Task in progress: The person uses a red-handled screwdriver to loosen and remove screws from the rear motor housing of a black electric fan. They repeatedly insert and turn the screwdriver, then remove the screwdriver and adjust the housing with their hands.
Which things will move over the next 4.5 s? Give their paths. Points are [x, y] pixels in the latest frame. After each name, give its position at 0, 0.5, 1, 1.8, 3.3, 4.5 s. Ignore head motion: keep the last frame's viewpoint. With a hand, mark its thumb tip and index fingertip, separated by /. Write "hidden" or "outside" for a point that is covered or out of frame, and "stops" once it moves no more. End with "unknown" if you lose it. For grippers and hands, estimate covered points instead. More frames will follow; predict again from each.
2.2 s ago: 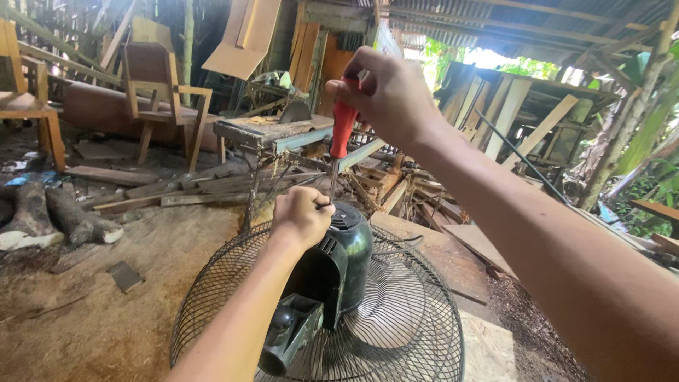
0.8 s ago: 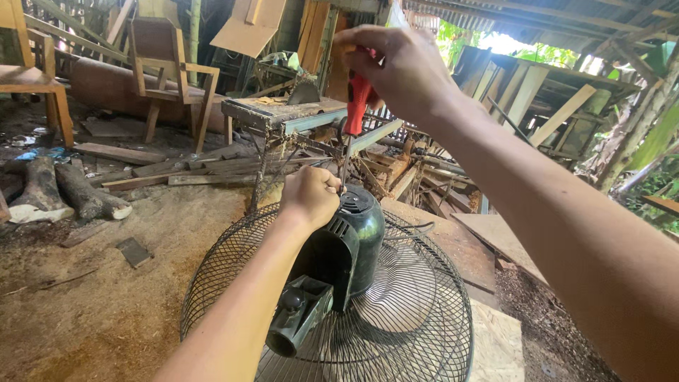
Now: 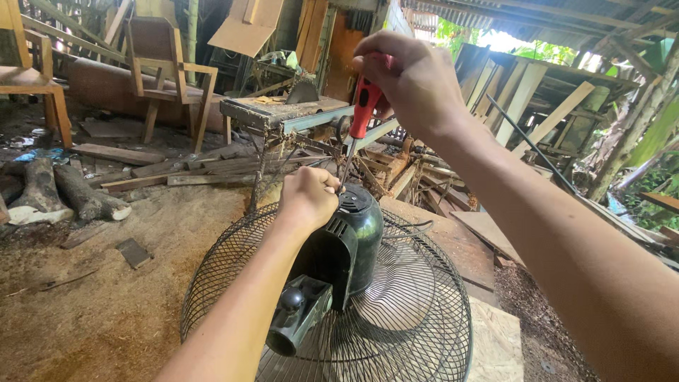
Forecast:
right hand: [365, 66]/[362, 54] [364, 62]/[364, 61] [357, 55]/[347, 41] [351, 61]/[350, 53] [357, 61]/[374, 56] [364, 55]/[354, 42]

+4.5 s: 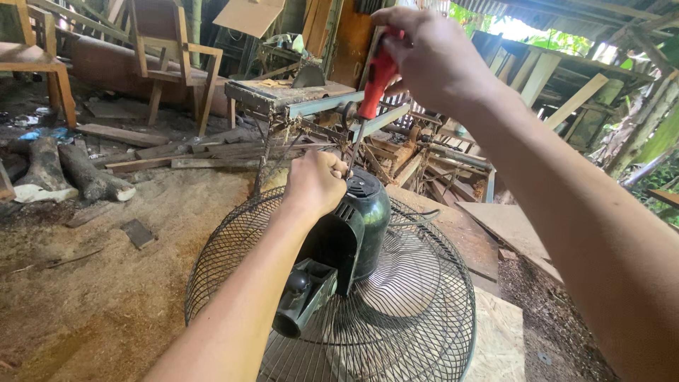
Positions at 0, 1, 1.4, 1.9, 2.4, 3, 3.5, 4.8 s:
left hand: [332, 180]/[341, 176] [334, 177]/[345, 173] [334, 177]/[345, 170] [333, 177]/[343, 172] [335, 171]/[344, 170] [333, 172]/[343, 172] [355, 170]/[347, 169] [348, 171]/[345, 177]
right hand: [378, 35]/[368, 20] [365, 54]/[374, 29] [380, 42]/[397, 41] [391, 31]/[378, 20] [372, 19]/[362, 23] [376, 40]/[385, 33] [385, 26]/[381, 28] [370, 51]/[383, 43]

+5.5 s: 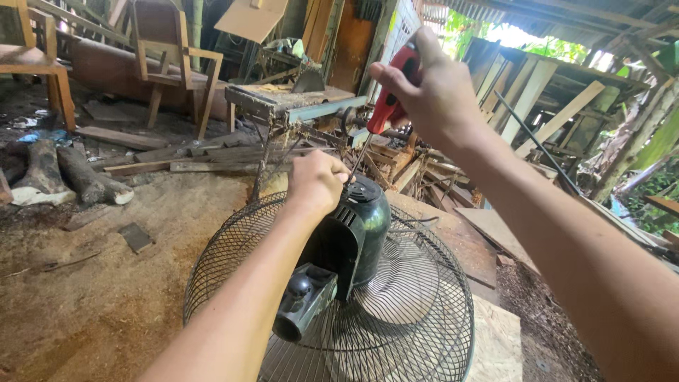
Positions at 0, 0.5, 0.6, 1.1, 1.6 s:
right hand: [383, 69]/[407, 60] [387, 72]/[394, 63] [387, 79]/[397, 58] [383, 76]/[396, 51] [371, 67]/[398, 60]

